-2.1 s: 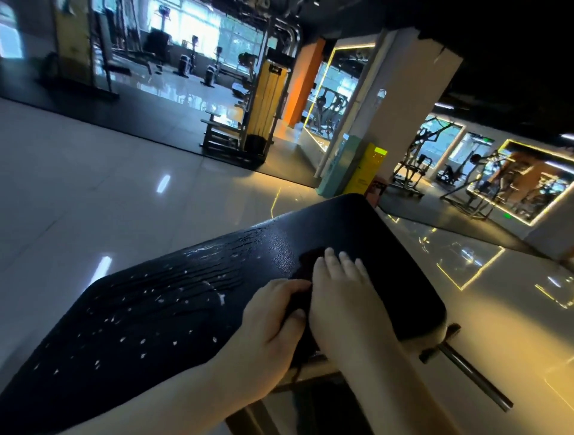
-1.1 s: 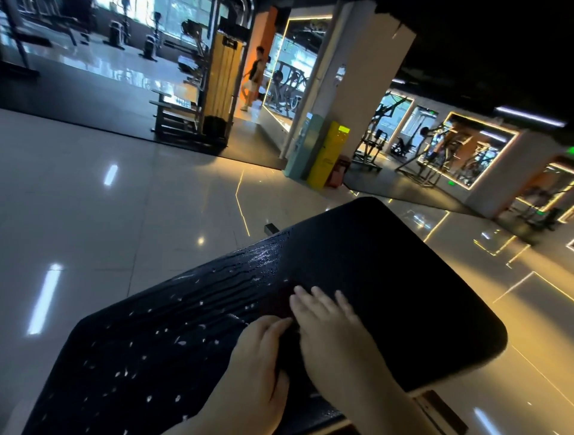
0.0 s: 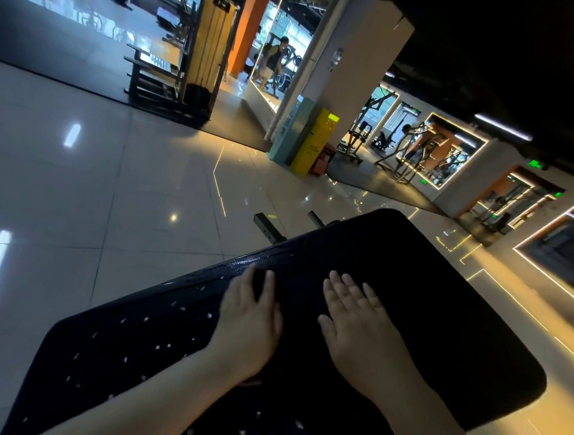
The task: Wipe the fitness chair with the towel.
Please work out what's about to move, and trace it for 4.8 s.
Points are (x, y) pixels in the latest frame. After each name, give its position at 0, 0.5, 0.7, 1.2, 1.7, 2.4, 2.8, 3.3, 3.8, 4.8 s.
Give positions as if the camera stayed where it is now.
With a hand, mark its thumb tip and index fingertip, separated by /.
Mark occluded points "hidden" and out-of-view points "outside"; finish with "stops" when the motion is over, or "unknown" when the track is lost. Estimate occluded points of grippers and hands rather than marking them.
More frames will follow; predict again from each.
dark brown towel: (258, 285) (261, 285) (278, 264) (277, 257) (289, 246) (304, 254) (296, 260) (271, 260) (276, 291) (278, 360)
left hand: (280, 301)/(267, 265) (261, 299)/(261, 263) (288, 274)/(283, 241) (288, 265)/(287, 235) (299, 255)/(300, 226) (317, 284)/(334, 252) (311, 288)/(326, 257) (292, 284)/(303, 249) (304, 319)/(308, 277) (274, 386)/(284, 338)
right hand: (322, 309)/(328, 273) (324, 317)/(333, 288) (323, 316)/(333, 287) (322, 316)/(335, 283) (322, 316)/(333, 284) (315, 347)/(340, 296) (324, 328)/(344, 293) (326, 321)/(341, 291) (328, 317)/(340, 288) outside/(282, 376)

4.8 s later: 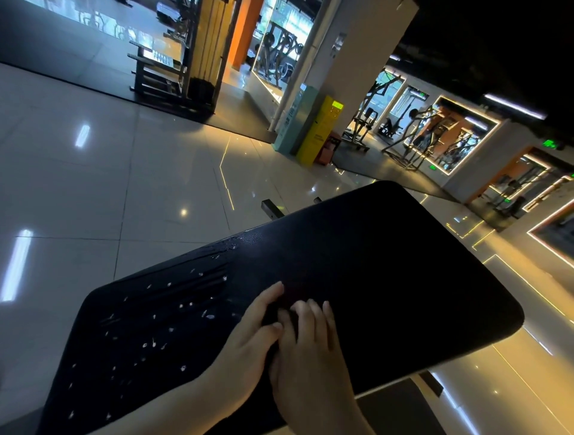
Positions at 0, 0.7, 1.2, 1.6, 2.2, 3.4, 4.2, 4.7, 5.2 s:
dark brown towel: (284, 307) (297, 343) (328, 354) (293, 351) (322, 352) (389, 353) (465, 330) (452, 353) (516, 335)
left hand: (281, 324)/(288, 286) (267, 384)/(280, 353) (262, 386)/(281, 361) (256, 389)/(279, 360) (297, 374)/(316, 357) (362, 361)/(361, 340) (392, 338)/(396, 311) (472, 363)/(448, 321) (511, 338)/(492, 303)
right hand: (274, 370)/(288, 323) (322, 355)/(326, 310) (365, 365)/(360, 321) (318, 369)/(301, 335) (337, 383)/(324, 342) (424, 373)/(394, 335) (482, 337)/(490, 311) (457, 360)/(457, 341) (546, 363)/(541, 320)

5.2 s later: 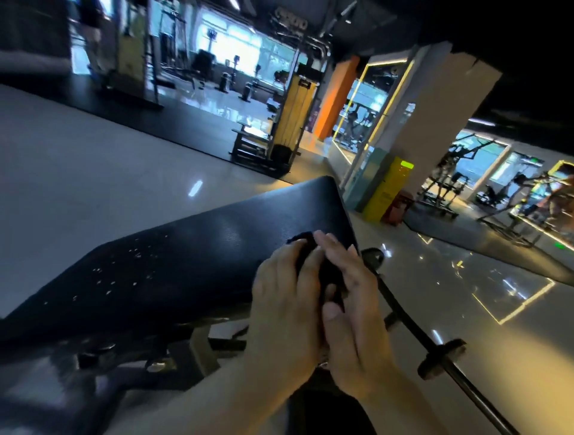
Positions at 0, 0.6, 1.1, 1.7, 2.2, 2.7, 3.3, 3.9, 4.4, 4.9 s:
dark brown towel: (318, 269) (304, 267) (326, 263) (301, 268) (253, 278) (241, 281) (224, 283) (257, 282) stops
left hand: (331, 284)/(316, 244) (314, 293)/(295, 259) (346, 285)/(323, 252) (328, 294)/(307, 260) (271, 295)/(256, 264) (258, 298)/(239, 270) (246, 301)/(227, 271) (267, 297)/(247, 259) (268, 297)/(258, 257) (262, 298)/(249, 262)
right hand: (327, 294)/(326, 244) (331, 256)/(312, 235) (355, 256)/(329, 234) (326, 265)/(309, 250) (300, 276)/(295, 259) (289, 280)/(289, 258) (287, 280)/(289, 256) (284, 278)/(289, 256) (280, 277)/(286, 256) (280, 278)/(284, 257)

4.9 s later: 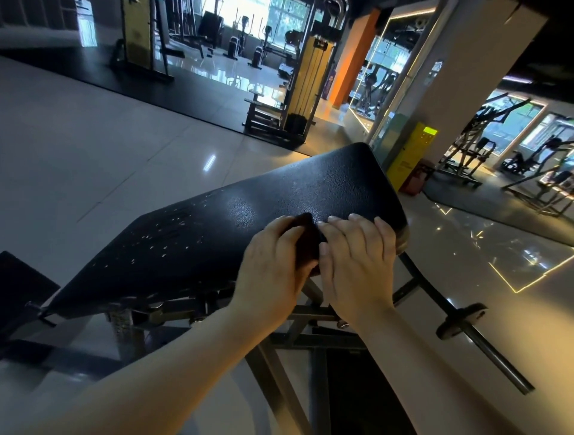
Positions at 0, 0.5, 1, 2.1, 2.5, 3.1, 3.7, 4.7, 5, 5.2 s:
dark brown towel: (305, 240) (284, 251) (253, 261) (204, 272) (280, 248) (227, 229) (236, 213) (209, 226) (200, 230) (172, 244)
left hand: (310, 257)/(296, 225) (288, 269)/(278, 235) (265, 277)/(243, 243) (208, 291)/(196, 259) (282, 264)/(278, 228) (229, 230)/(228, 207) (236, 220)/(242, 199) unknown
right hand: (329, 239)/(329, 220) (328, 239)/(328, 220) (328, 238)/(329, 219) (318, 238)/(325, 223) (307, 245)/(320, 226) (246, 236)/(259, 233) (240, 258)/(244, 240) unknown

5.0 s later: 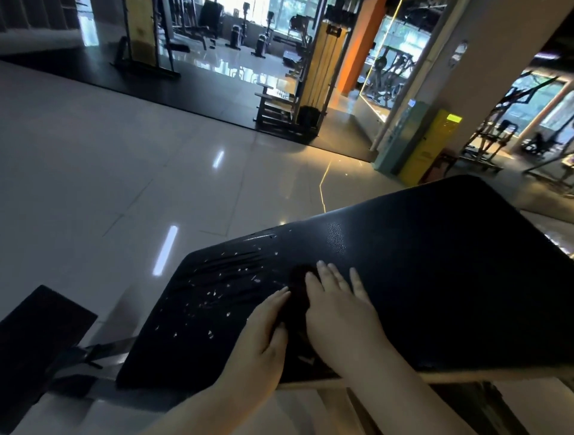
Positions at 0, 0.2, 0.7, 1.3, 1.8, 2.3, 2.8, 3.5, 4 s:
dark brown towel: (298, 305) (261, 320) (229, 308) (222, 315) (239, 295) (302, 295) (304, 303) (262, 286) (258, 274)
left hand: (286, 329)/(294, 293) (251, 332)/(277, 310) (225, 315)/(245, 289) (218, 316)/(238, 303) (232, 301)/(246, 298) (294, 331)/(314, 305) (300, 333)/(327, 305) (263, 288)/(271, 262) (261, 288)/(270, 264)
right hand: (311, 297)/(311, 259) (275, 296)/(274, 260) (247, 306)/(245, 272) (240, 323)/(233, 283) (235, 328)/(239, 286) (353, 285)/(335, 261) (340, 285)/(327, 251) (332, 344)/(321, 297) (306, 297)/(310, 278)

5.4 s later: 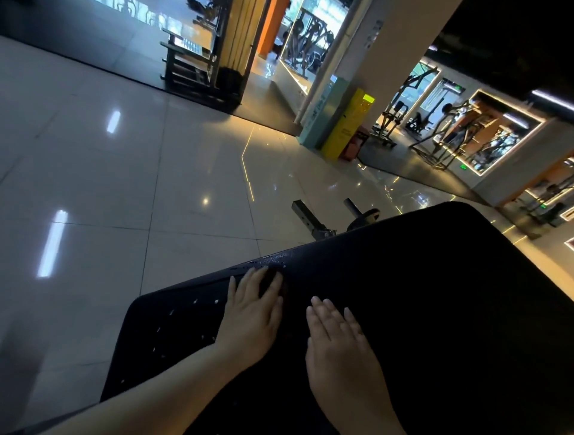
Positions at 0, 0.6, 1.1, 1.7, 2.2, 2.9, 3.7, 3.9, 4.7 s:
dark brown towel: (267, 283) (274, 265) (286, 264) (278, 276) (302, 290) (299, 289) (305, 357) (305, 360) (356, 379)
left hand: (279, 300)/(277, 268) (286, 277)/(283, 250) (300, 278)/(303, 251) (284, 295)/(291, 267) (305, 314)/(319, 286) (320, 316)/(318, 279) (310, 374)/(328, 330) (293, 377)/(316, 332) (281, 394)/(310, 348)
right hand: (312, 344)/(314, 316) (304, 330)/(314, 298) (304, 330)/(314, 300) (305, 328)/(314, 299) (346, 361)/(349, 328) (348, 365)/(346, 314) (301, 370)/(330, 330) (308, 385)/(323, 347) (373, 385)/(387, 332)

